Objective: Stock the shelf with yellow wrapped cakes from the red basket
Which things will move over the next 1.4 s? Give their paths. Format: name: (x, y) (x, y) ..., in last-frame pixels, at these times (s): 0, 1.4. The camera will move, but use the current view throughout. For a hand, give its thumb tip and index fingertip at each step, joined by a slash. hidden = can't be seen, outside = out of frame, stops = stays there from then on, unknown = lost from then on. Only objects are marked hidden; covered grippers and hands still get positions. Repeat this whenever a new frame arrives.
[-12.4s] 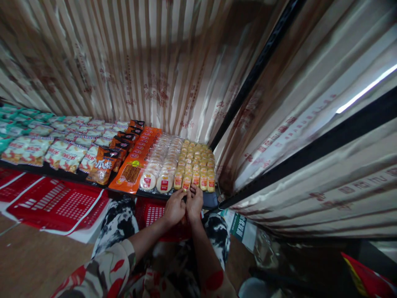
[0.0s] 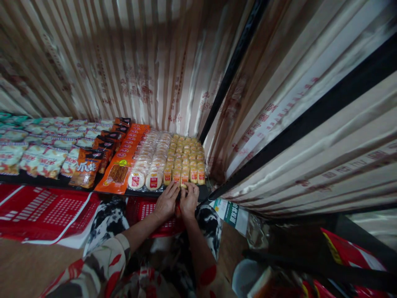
left hand: (173, 200)/(181, 189) (178, 216)/(182, 203)
right hand: (185, 188)/(183, 184) (183, 207)/(180, 203)

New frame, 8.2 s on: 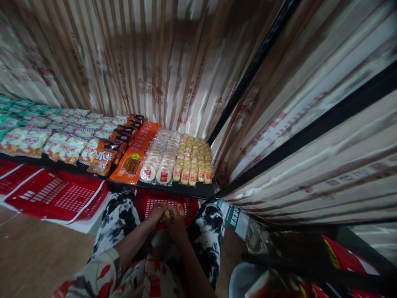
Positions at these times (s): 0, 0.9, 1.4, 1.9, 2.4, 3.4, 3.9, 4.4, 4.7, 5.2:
yellow wrapped cake with red label: (179, 210) (173, 208) (180, 204) (191, 200) (201, 190) (203, 179) (202, 178) (202, 178) (203, 176) (202, 174)
right hand: (166, 218)/(164, 210) (172, 216)/(174, 206) (178, 213)/(180, 203) (189, 205)/(194, 196) (198, 193)/(205, 187) (202, 182)/(206, 178) (202, 184)/(205, 179) (202, 185)/(205, 180) stops

